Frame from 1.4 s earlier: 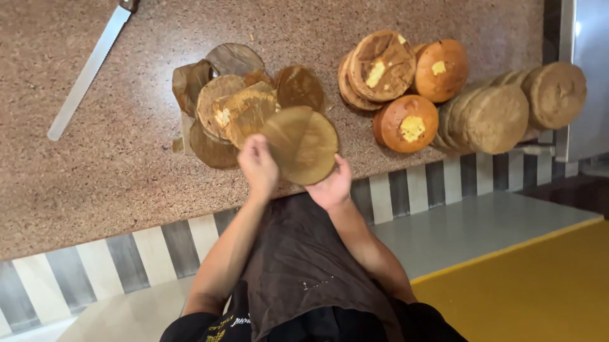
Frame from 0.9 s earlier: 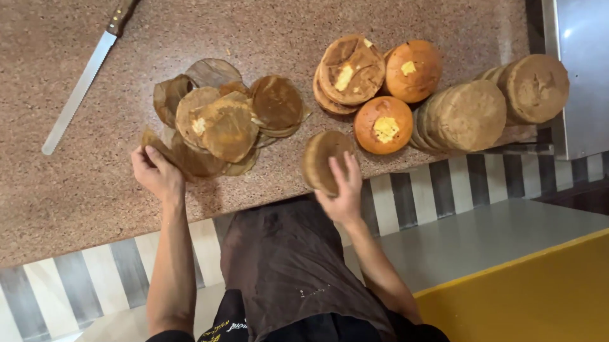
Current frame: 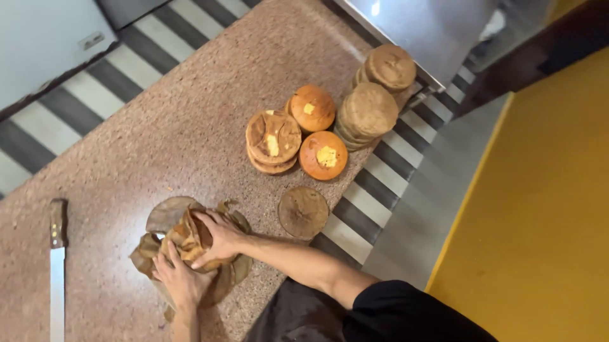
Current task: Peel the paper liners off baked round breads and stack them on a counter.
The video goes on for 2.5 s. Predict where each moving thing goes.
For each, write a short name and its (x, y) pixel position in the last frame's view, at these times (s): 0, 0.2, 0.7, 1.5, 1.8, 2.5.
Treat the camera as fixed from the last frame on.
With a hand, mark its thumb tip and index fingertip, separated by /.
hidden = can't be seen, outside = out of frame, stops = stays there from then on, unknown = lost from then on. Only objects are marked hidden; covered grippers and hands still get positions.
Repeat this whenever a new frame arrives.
pile of brown paper liners: (190, 247) (194, 245) (236, 225) (288, 246) (295, 246) (301, 252)
crumpled brown paper liner scraps: hidden hidden (171, 283) (171, 283) (186, 273) (171, 258)
left hand: (219, 266)/(168, 239) (215, 256)/(173, 240) (230, 256)/(197, 222) (164, 316)/(137, 300) (219, 293)/(193, 272) (201, 264)/(170, 229)
right hand: (197, 267)/(197, 210) (197, 266)/(206, 210) (227, 231)/(225, 214) (292, 243)/(284, 227) (299, 244)/(293, 226) (309, 252)/(299, 232)

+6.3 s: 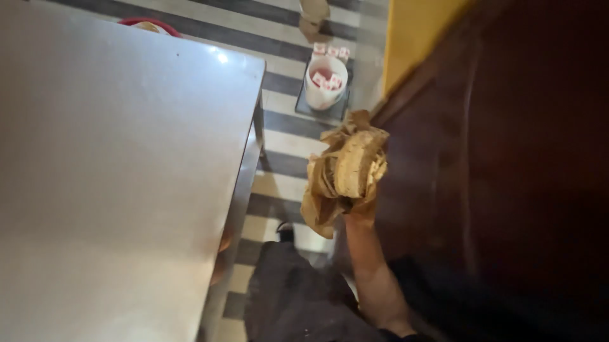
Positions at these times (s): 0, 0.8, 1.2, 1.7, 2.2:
pile of brown paper liners: (347, 171) (331, 188) (244, 147) (119, 63) (199, 144)
crumpled brown paper liner scraps: hidden (236, 242) (185, 214) hidden hidden
left hand: (219, 337)/(210, 333) (250, 219)/(243, 228) (152, 205)/(172, 204) (118, 98)/(93, 111) (221, 151)/(212, 157)
right hand: (412, 240)/(400, 218) (362, 194)/(353, 177) (234, 129)/(224, 119) (153, 76)/(138, 50) (224, 121)/(219, 118)

